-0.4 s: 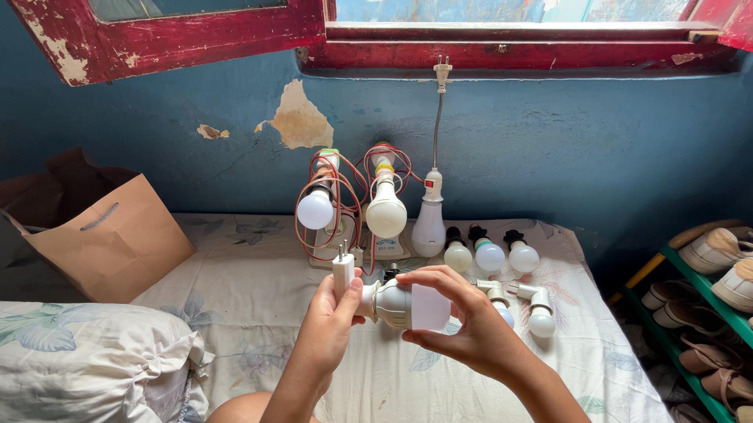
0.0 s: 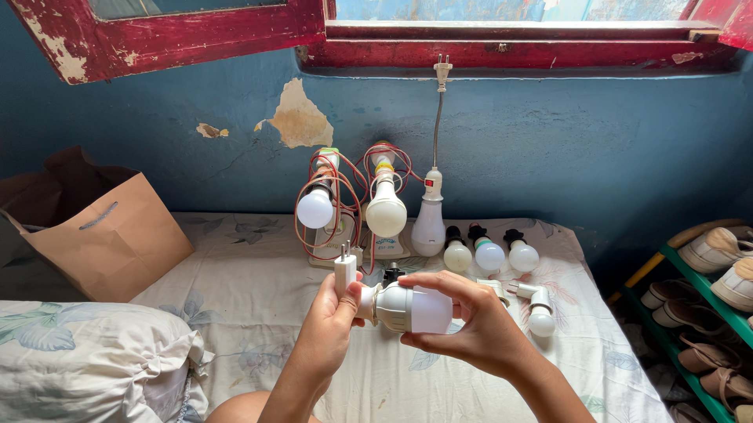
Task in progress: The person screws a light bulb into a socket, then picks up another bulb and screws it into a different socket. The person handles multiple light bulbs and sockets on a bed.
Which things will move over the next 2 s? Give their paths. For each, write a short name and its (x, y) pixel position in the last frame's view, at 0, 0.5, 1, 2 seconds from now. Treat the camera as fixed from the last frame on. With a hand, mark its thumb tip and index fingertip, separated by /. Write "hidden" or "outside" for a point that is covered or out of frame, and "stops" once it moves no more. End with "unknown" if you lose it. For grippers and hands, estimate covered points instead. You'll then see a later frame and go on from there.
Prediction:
left hand: (352, 278)/(367, 278) (354, 277)/(366, 276) (355, 277)/(368, 275) (367, 278)/(351, 258)
right hand: (405, 344)/(398, 284) (405, 339)/(403, 282) (406, 333)/(403, 281) (419, 343)/(418, 301)

